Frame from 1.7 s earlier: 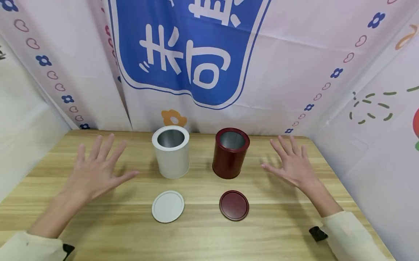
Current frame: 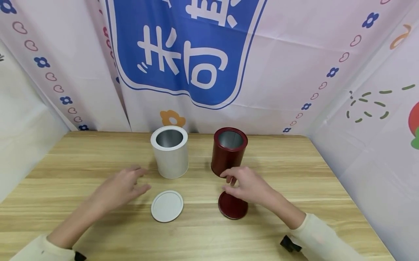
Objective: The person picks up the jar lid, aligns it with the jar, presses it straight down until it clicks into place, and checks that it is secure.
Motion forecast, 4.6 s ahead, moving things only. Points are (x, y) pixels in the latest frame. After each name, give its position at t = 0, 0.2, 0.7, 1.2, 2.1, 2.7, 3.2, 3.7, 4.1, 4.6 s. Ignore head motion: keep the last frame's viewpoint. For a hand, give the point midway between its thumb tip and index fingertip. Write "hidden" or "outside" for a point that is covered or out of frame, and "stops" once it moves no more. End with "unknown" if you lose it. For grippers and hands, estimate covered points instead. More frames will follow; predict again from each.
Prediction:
white round lid: (167, 207) (167, 207) (167, 207) (167, 207) (167, 206) (167, 199) (170, 191) (172, 183) (170, 178) (168, 172)
left hand: (146, 180) (146, 187) (150, 192) (154, 193) (156, 193) (153, 188) (155, 184) (157, 177) (155, 170) (153, 164)
right hand: (216, 183) (208, 186) (190, 192) (179, 198) (177, 195) (178, 186) (179, 179) (177, 175) (176, 170) (174, 163)

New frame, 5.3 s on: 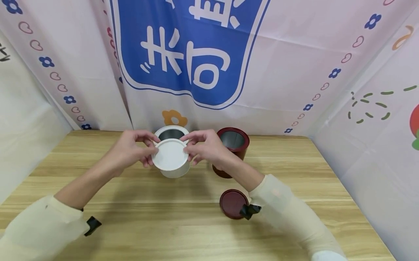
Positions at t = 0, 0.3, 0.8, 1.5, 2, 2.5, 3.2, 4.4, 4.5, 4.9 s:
white round lid: (170, 154) (171, 145) (172, 139) stops
left hand: (154, 147) (156, 139) (157, 133) (156, 133) (157, 132) (162, 137) (163, 138) (175, 138) (180, 144) (197, 161)
right hand: (176, 146) (177, 138) (177, 132) (176, 131) (177, 132) (175, 135) (174, 136) (184, 139) (190, 143) (205, 160)

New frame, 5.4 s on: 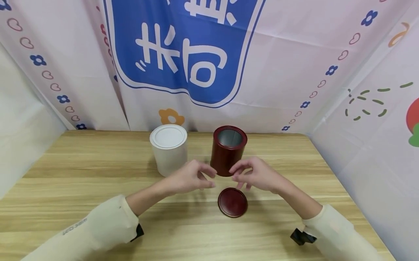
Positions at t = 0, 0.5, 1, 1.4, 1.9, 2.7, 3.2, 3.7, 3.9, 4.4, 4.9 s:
dark red round lid: (232, 202) (232, 202) (232, 202) (232, 202) (231, 200) (231, 191) (231, 185) (232, 180) (234, 178) (234, 174) (235, 167)
left hand: (210, 180) (213, 189) (215, 191) (215, 191) (214, 189) (208, 180) (210, 174) (216, 172) (218, 170) (218, 167) (217, 160)
right hand: (227, 176) (241, 187) (240, 190) (239, 190) (239, 190) (237, 182) (235, 176) (235, 172) (237, 170) (237, 166) (239, 160)

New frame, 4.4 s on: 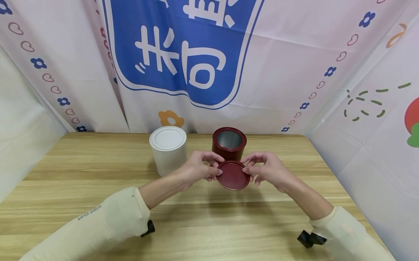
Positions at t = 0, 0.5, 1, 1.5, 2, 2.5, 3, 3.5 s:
dark red round lid: (233, 175) (234, 168) (235, 156) (233, 144) (230, 137) stops
left hand: (217, 168) (216, 161) (217, 147) (216, 136) (215, 132) (214, 134) (214, 134) (221, 138)
right hand: (237, 167) (238, 161) (238, 147) (237, 137) (233, 132) (233, 134) (232, 134) (231, 137)

